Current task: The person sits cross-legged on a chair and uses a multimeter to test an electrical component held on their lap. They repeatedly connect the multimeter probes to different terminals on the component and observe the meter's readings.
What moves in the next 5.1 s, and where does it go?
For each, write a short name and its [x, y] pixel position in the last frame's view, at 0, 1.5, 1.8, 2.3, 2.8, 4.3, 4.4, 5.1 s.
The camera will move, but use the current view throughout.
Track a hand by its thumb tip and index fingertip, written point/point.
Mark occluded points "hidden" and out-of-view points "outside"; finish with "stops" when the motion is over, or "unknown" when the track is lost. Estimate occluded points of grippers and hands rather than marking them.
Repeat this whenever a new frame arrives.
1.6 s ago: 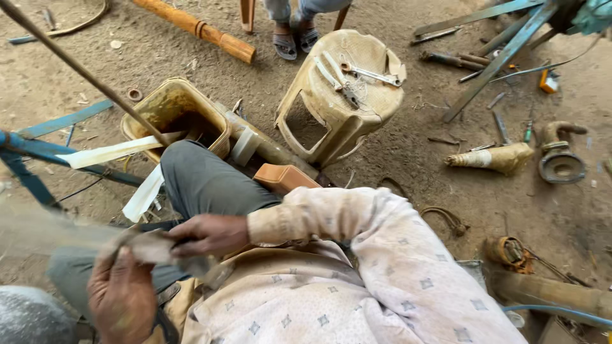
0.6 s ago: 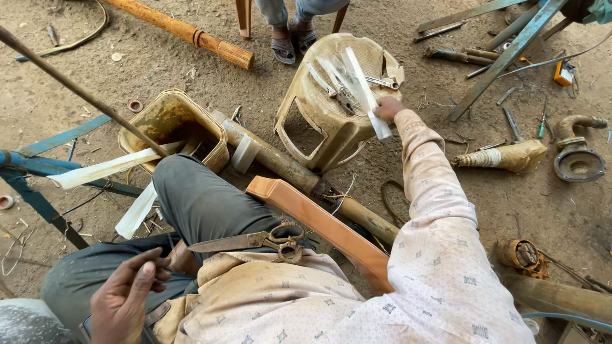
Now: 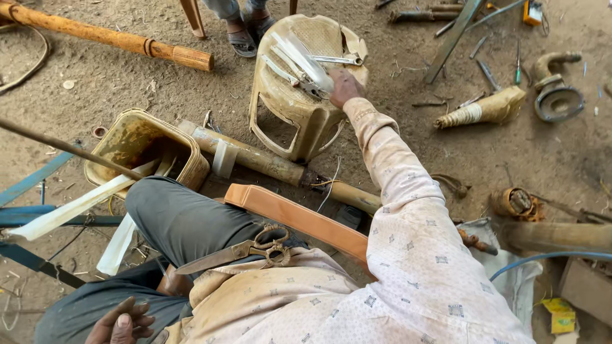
translucent white plastic strips: [308, 65] [304, 83] [306, 82] [305, 90] [311, 116] [235, 136] stops
white-handled pliers: [296, 76] [288, 75] [287, 82] [278, 84] [252, 109] stops
electrical contactor on black base: hidden hidden hidden [237, 54] [237, 54] [142, 104] [2, 236] outside
left hand: [121, 309]/[128, 294] [139, 317]/[146, 302] [139, 318]/[145, 303] [144, 319]/[153, 301] [153, 312]/[161, 296] [146, 317]/[147, 302] [139, 311]/[132, 289] [143, 264]/[149, 241]
right hand: [332, 91]/[326, 73] [310, 86]/[320, 81] [310, 93]/[318, 88] [302, 91]/[315, 93] [306, 99]/[316, 88] [255, 28]/outside [190, 60]/[143, 32] [115, 215]/[98, 223]

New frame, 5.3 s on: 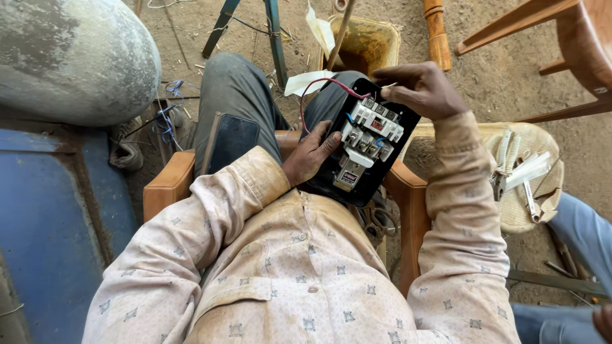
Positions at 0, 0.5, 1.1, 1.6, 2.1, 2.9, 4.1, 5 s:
electrical contactor on black base: [367, 141] [383, 134] [373, 126] [366, 123] [289, 147] [291, 136] [405, 151] [407, 133]
left hand: [334, 136]/[331, 124] [340, 145]/[333, 122] [327, 126]/[325, 108] [315, 116]/[322, 109] [250, 153]/[254, 143] [260, 155]/[267, 148] [349, 158]/[342, 140] [355, 139]/[362, 125]
right hand: [389, 87]/[380, 74] [404, 136]/[393, 121] [381, 120]/[374, 104] [376, 110]/[373, 93] [306, 129]/[311, 112] outside [417, 188]/[422, 171] [400, 181]/[404, 169]

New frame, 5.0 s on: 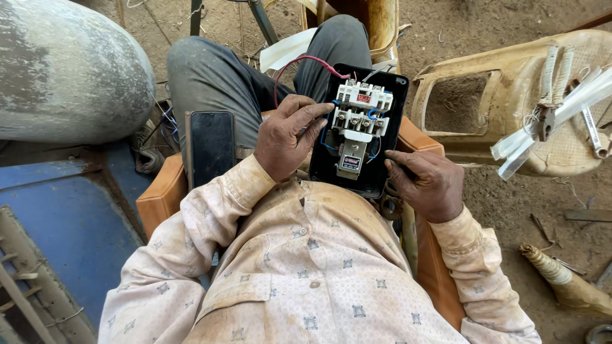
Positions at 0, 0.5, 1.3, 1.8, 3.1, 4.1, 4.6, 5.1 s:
electrical contactor on black base: [359, 129] [361, 131] [359, 132] [359, 130] [360, 124] [344, 133] [349, 138] [355, 139]
orange analog multimeter: hidden hidden hidden hidden hidden [551, 138] [579, 128] outside
left hand: [325, 124]/[330, 106] [346, 129]/[352, 116] [352, 124]/[354, 114] [349, 121]/[353, 108] [303, 104]/[307, 89] [301, 127]/[303, 116] [312, 128]/[314, 116] [359, 183]/[363, 166]
right hand: [388, 164]/[392, 149] [380, 148]/[387, 135] [381, 148]/[385, 135] [382, 146]/[387, 135] [523, 179]/[524, 172] [553, 165]/[558, 171] [560, 137]/[559, 134] outside

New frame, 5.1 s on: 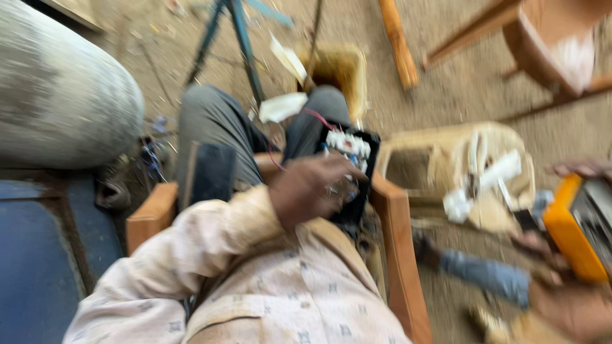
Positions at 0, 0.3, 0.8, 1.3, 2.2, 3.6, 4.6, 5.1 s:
orange analog multimeter: [583, 227] outside [516, 227] [455, 203] [384, 208] [389, 204] stops
black multimeter probe lead: hidden [572, 215] [396, 262] [316, 215] [337, 220] [313, 205] [264, 166] [338, 212]
black multimeter probe lead: hidden [576, 237] [427, 278] [389, 239] [369, 234] [381, 226] [379, 234] [360, 219]
left hand: [351, 194]/[355, 179] [455, 321]/[522, 264] [374, 275]/[379, 267] [286, 212]/[300, 197] [298, 224]/[324, 205] [290, 210]/[300, 192] [215, 131]/[229, 130] [359, 228]/[371, 200]
right hand: outside/[600, 195] outside [596, 221]/[569, 187] [471, 259]/[449, 231] [395, 259]/[413, 261] [405, 239]/[381, 228] [387, 240]/[373, 223] [366, 229]/[352, 212]

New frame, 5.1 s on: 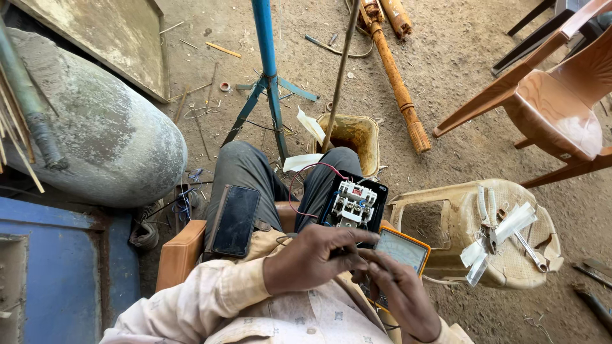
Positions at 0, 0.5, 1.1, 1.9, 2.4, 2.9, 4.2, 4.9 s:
black multimeter probe lead: [342, 251] [348, 244] [345, 191] [350, 187] [325, 180] [311, 203] [323, 211] [327, 208]
black multimeter probe lead: [368, 263] [372, 268] [373, 241] [364, 248] [377, 237] [373, 235] [364, 224] [357, 216]
left hand: [362, 267]/[372, 241] [348, 264]/[355, 253] [343, 196]/[347, 190] [360, 190]/[358, 187] [328, 180]/[326, 176] [314, 203]/[312, 198] [321, 211]/[322, 208] [319, 215]/[324, 209]
right hand: [374, 274]/[360, 256] [362, 272]/[357, 255] [373, 246]/[370, 229] [366, 253]/[361, 237] [383, 239]/[378, 223] [375, 237]/[371, 224] [364, 228]/[362, 217] [359, 225]/[357, 214]

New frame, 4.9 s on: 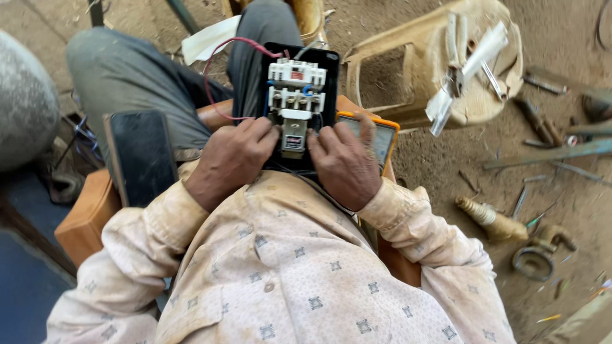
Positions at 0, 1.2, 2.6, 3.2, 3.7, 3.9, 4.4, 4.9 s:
black multimeter probe lead: [275, 134] [279, 137] [270, 134] [270, 131] [266, 123] [269, 122] [266, 124] [269, 158]
black multimeter probe lead: [316, 136] [315, 144] [307, 141] [322, 135] [311, 122] [312, 122] [315, 119] [307, 161]
left hand: [268, 146]/[272, 136] [271, 151]/[275, 136] [266, 145]/[267, 135] [259, 144]/[262, 136] [260, 139]/[265, 131] [266, 138]/[267, 131] [268, 126]/[265, 121] [284, 171]/[281, 156]
right hand: [320, 148]/[314, 133] [324, 164]/[319, 136] [315, 160]/[317, 143] [322, 139]/[315, 131] [310, 131]/[307, 124] [312, 134]/[309, 124] [309, 122]/[310, 119] [299, 174]/[296, 157]

